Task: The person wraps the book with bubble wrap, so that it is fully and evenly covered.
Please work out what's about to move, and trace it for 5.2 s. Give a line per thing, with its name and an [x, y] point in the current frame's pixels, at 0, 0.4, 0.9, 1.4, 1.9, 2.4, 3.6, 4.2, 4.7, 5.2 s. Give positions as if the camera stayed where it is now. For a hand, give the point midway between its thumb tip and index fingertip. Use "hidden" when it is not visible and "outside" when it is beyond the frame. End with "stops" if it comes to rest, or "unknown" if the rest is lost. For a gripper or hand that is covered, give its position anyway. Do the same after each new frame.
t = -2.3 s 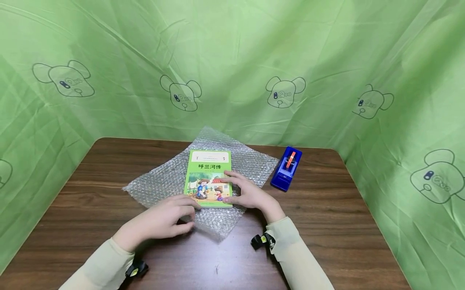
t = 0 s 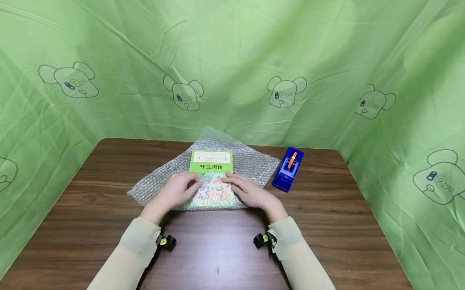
left hand: [198, 187] [197, 188] [198, 187] [198, 186] [201, 184] [204, 192] [205, 192] [205, 192] [205, 192] [200, 171]

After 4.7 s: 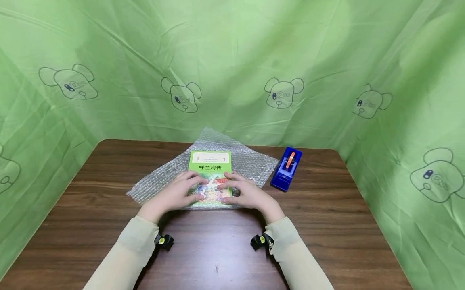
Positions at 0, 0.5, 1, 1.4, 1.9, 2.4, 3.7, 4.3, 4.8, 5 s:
left hand: [204, 191] [198, 171] [188, 149] [190, 147] [192, 146] [195, 143] [203, 156] [201, 167] [203, 171] [205, 174]

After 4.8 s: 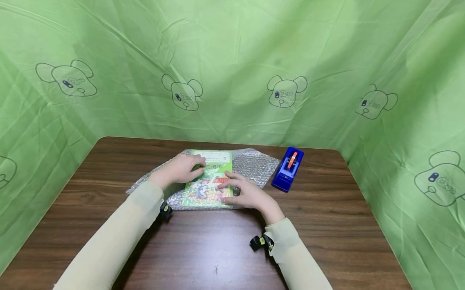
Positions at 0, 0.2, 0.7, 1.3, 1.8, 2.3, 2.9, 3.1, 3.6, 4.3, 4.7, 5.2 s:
left hand: [204, 170] [206, 173] [206, 175] [204, 180] [204, 179] unknown

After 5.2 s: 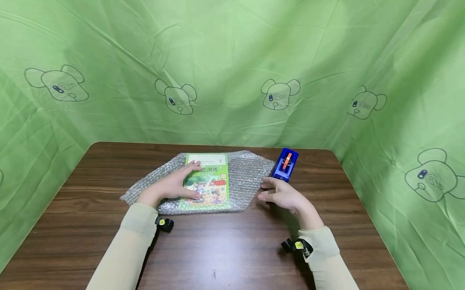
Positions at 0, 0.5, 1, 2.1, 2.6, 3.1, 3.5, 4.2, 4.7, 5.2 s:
right hand: [259, 188] [255, 182] [254, 179] [250, 186] [250, 184] [252, 182] [252, 180] [246, 177] [237, 175] [224, 174]

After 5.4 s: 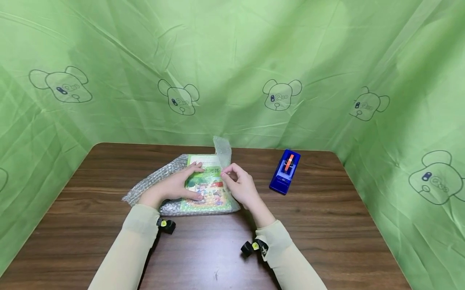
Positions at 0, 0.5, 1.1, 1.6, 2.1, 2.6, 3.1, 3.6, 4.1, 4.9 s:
right hand: [220, 175] [221, 175] [216, 177] [218, 183] [221, 193] [213, 197] [215, 195] [214, 197] [212, 196] [213, 187]

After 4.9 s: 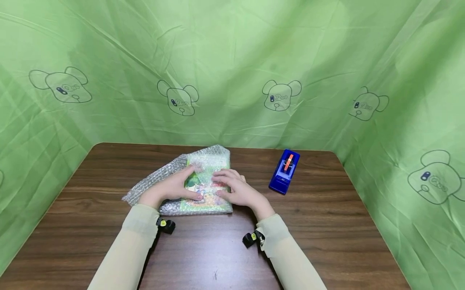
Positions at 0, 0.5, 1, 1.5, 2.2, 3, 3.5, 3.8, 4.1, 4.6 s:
left hand: [201, 184] [200, 183] [196, 177] [198, 172] [201, 174] [206, 176] stops

